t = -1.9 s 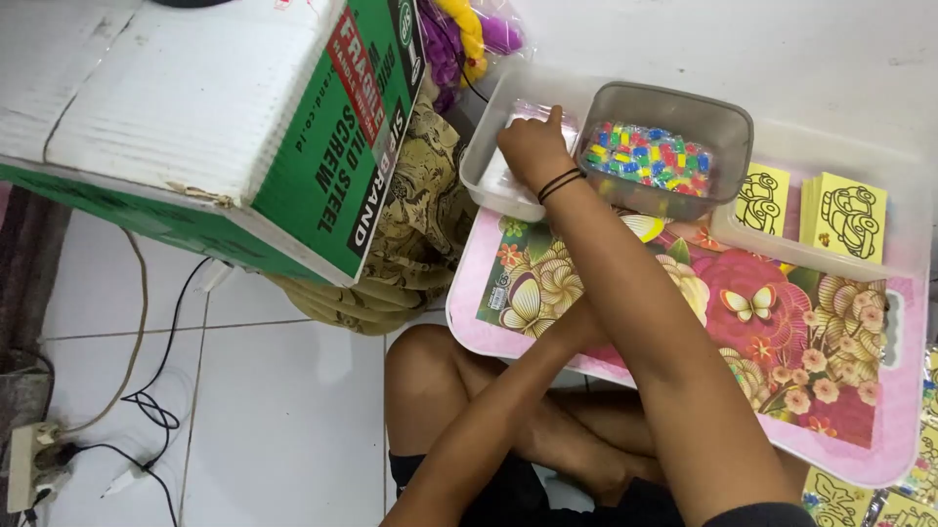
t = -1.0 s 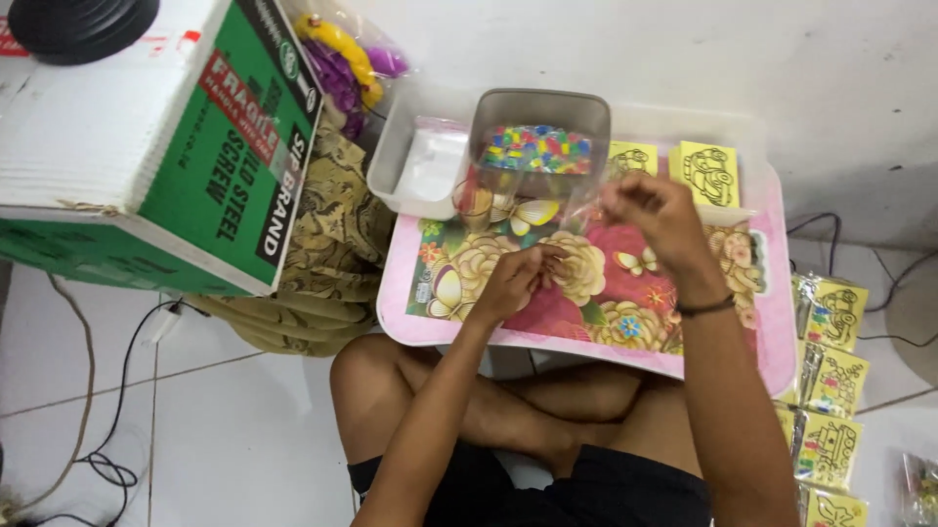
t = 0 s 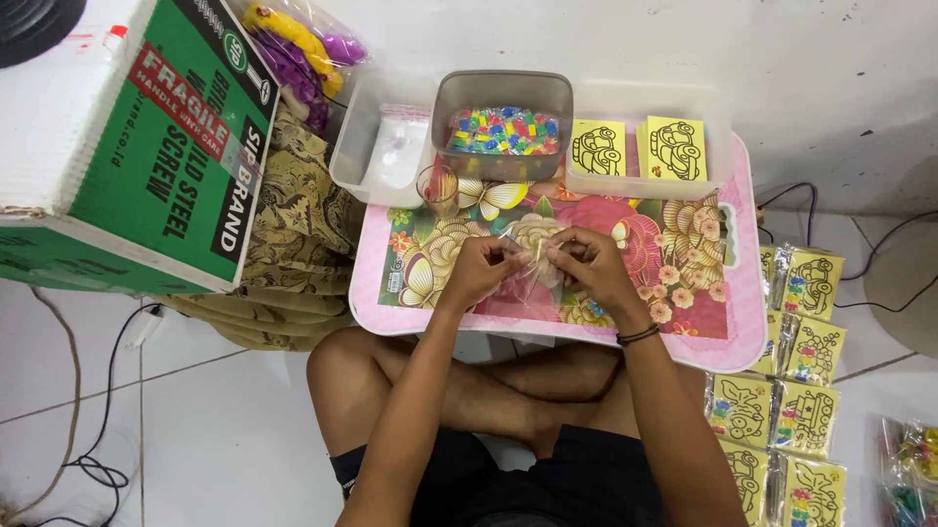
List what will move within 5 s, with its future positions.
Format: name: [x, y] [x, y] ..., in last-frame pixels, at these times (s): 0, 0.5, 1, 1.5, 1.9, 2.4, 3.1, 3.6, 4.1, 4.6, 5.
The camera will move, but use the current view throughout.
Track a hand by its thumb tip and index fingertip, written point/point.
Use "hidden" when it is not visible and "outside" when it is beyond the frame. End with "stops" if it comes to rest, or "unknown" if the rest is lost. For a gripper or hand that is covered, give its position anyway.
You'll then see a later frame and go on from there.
yellow car picture card: [676, 149] [676, 149] [676, 149] [676, 149] [676, 149] [676, 149] [676, 149] [676, 149] [676, 149] [652, 144] [645, 177]
left hand: [531, 261]/[525, 264] [524, 254]/[526, 261] [528, 263]/[520, 272] [530, 261]/[523, 275] [534, 269]/[528, 278] [493, 229]/[530, 250] [530, 267]/[518, 264] [524, 263]/[516, 256] stops
right hand: [552, 253]/[549, 244] [563, 247]/[566, 240] [561, 253]/[564, 242] [572, 241]/[569, 231] [564, 250]/[573, 229] [586, 258]/[589, 260] [611, 239]/[600, 205] [606, 232]/[634, 204] [648, 161]/[663, 144] [671, 149]/[673, 130] [670, 166]/[666, 167]

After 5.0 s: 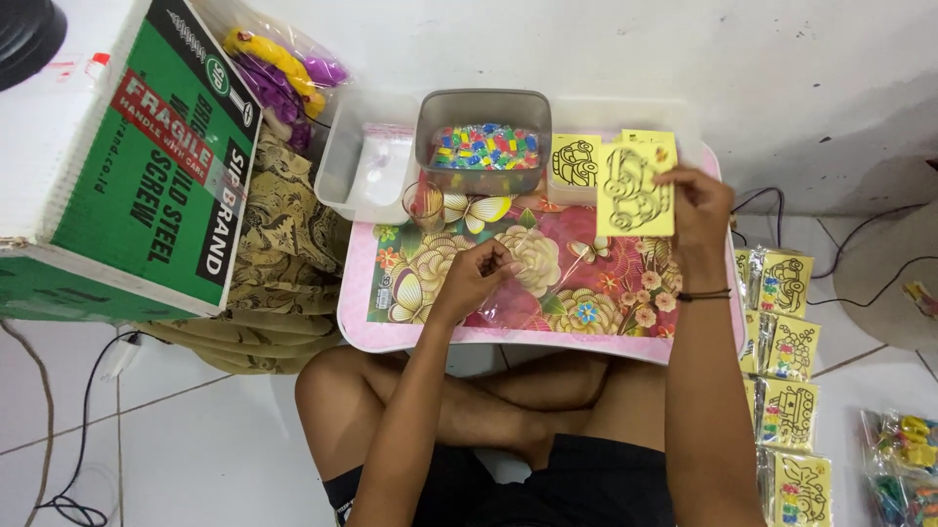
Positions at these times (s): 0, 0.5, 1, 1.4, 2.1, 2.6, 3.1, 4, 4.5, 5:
clear plastic bag: [510, 294] [509, 293] [512, 294] [510, 292] [520, 293] [530, 268] [548, 259] [548, 255] [546, 257] [545, 248]
yellow car picture card: [636, 187] [625, 235] [629, 252] [619, 271] [597, 277] [592, 260] [560, 261] [542, 256] [528, 257] [526, 249]
left hand: [518, 270]/[510, 266] [520, 271]/[513, 266] [524, 275]/[517, 273] [522, 280]/[520, 275] [520, 279]/[522, 276] [507, 262]/[520, 254] [515, 268]/[521, 260] [502, 254]/[511, 243] [499, 252]/[509, 253] [501, 246]/[510, 247]
right hand: [659, 175]/[655, 176] [635, 224]/[660, 203] [628, 235]/[633, 219] [606, 250]/[609, 233] [591, 281]/[600, 213] [607, 256]/[609, 234] [600, 255]/[609, 215] [577, 260]/[600, 219] [579, 263]/[586, 229] [591, 247]/[609, 222]

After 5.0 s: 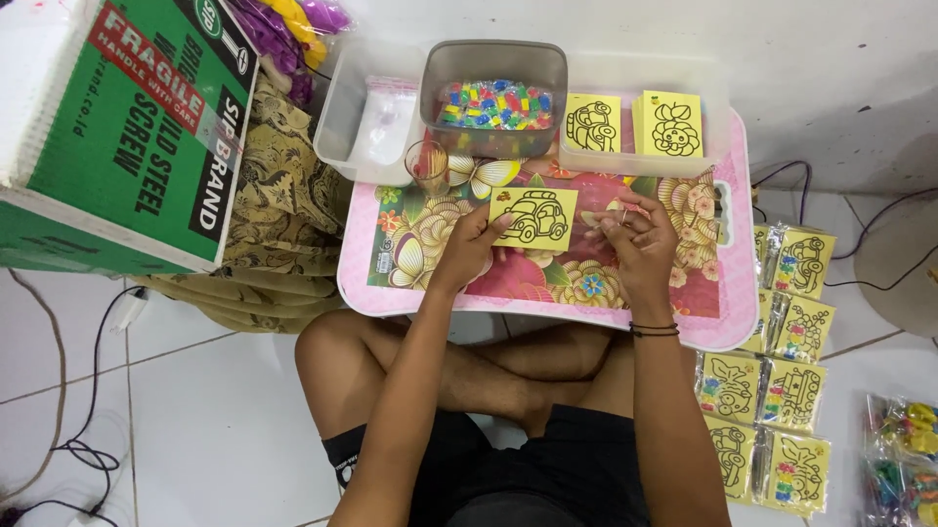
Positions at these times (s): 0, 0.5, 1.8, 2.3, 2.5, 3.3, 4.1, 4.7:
clear plastic bag: [554, 221] [548, 206] [556, 243] [563, 237] [562, 231] [543, 238] stops
yellow car picture card: [532, 218] [524, 208] [538, 257] [546, 250] [544, 245] [534, 250] [536, 249] [542, 242]
left hand: [508, 218]/[518, 220] [499, 210]/[510, 204] [521, 236]/[524, 224] [529, 243]/[527, 228] [525, 236]/[523, 229] [520, 234]/[514, 234] stops
right hand: [603, 221]/[623, 195] [585, 227]/[624, 182] [612, 222]/[612, 215] [611, 220]/[625, 203] [625, 218]/[639, 193] [460, 188]/[438, 159] [455, 165]/[447, 165] [519, 177]/[508, 168]

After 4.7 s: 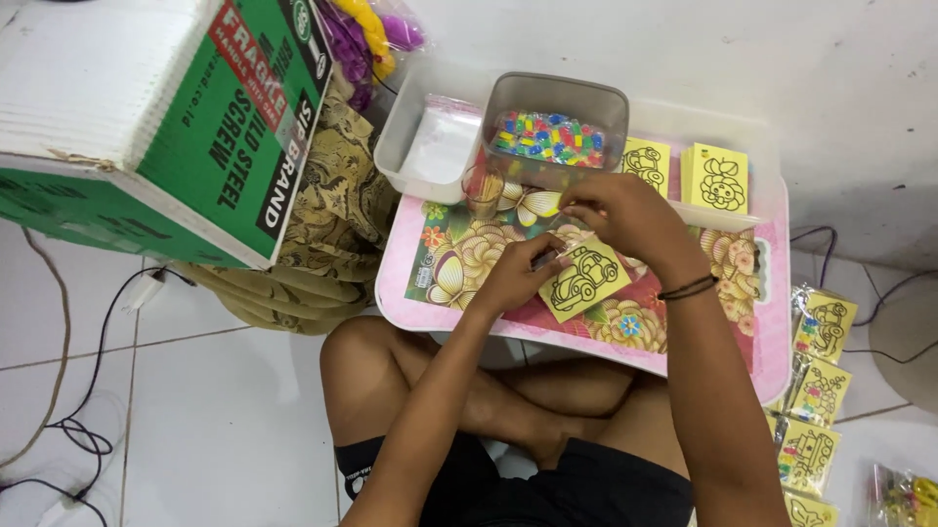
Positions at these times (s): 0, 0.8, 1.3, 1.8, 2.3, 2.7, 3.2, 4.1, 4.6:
yellow car picture card: [583, 280] [577, 281] [578, 290] [577, 292] [579, 294] [577, 294] [575, 298] [574, 288] [575, 290]
left hand: [565, 264]/[563, 255] [562, 266]/[562, 258] [564, 273]/[566, 265] [562, 275]/[563, 269] [565, 279]/[565, 274] [564, 274]/[564, 271] stops
right hand: [576, 215]/[566, 205] [667, 251]/[665, 243] [618, 275]/[618, 266] [601, 275]/[602, 257] [601, 261]/[609, 251] [604, 266]/[605, 259] [603, 271]/[584, 269] [637, 177]/[630, 162] [585, 190]/[568, 164]

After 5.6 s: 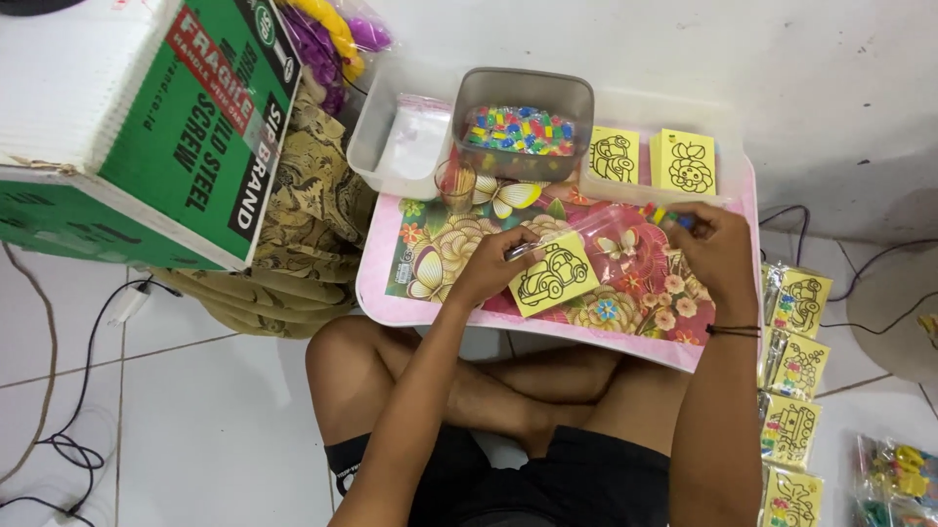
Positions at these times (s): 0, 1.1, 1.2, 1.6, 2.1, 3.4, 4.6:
clear plastic bag: [567, 263] [565, 280] [562, 283] [567, 271] [562, 265] stops
small multicolored packet strip: [667, 218] [576, 276] [568, 284] [567, 272] [553, 269] [545, 267] [541, 267]
left hand: [538, 258]/[539, 250] [542, 268]/[541, 261] [542, 270]/[541, 263] [534, 243]/[546, 219] [530, 259]/[534, 232] [531, 259]/[530, 218] [529, 262]/[528, 216]
right hand: [666, 228]/[666, 210] [579, 294]/[582, 239] [575, 292]/[568, 250] [582, 280]/[580, 250] [571, 281]/[571, 254] [561, 275]/[567, 249] [557, 257]/[567, 254]

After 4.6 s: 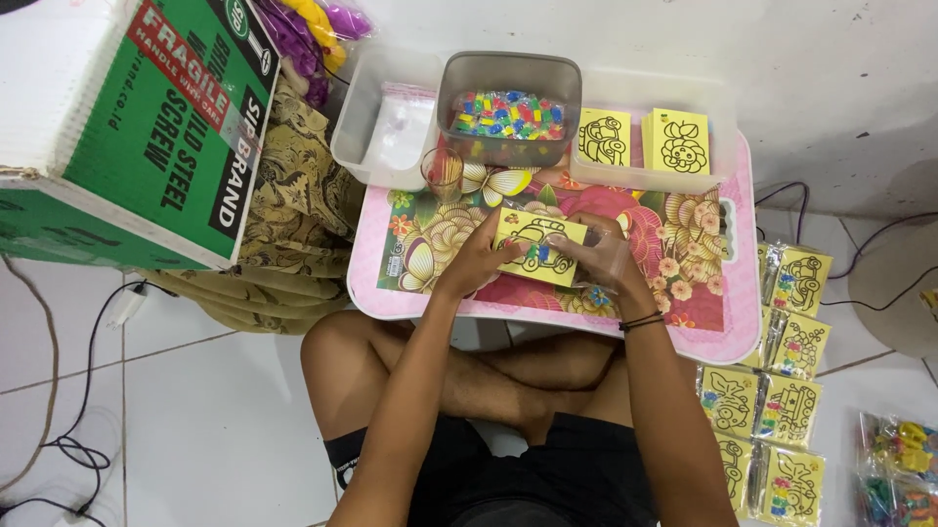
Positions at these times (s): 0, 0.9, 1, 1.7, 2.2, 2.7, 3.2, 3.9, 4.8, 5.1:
yellow car picture card: [538, 246] [537, 247] [536, 247] [539, 248] [538, 248] [540, 248] [537, 245] [558, 246] [546, 267] [548, 266]
small multicolored packet strip: [533, 255] [533, 256] [532, 257] [534, 256] [533, 258] [535, 258] [535, 254] [565, 260] [551, 279] [555, 278]
left hand: [521, 250]/[518, 203] [521, 244]/[515, 201] [521, 242]/[514, 199] [524, 247]/[522, 207] [520, 246]/[519, 207] [521, 246]/[518, 204] [521, 243]/[514, 202] [518, 223]/[522, 201] [521, 234]/[518, 208] [519, 229]/[523, 224]
right hand: [549, 244]/[559, 240] [546, 253]/[558, 239] [545, 256]/[556, 240] [547, 244]/[555, 236] [545, 253]/[553, 241] [542, 247]/[551, 236] [551, 235]/[555, 232] [588, 227]/[635, 185] [571, 240]/[574, 217] [573, 237]/[574, 234]

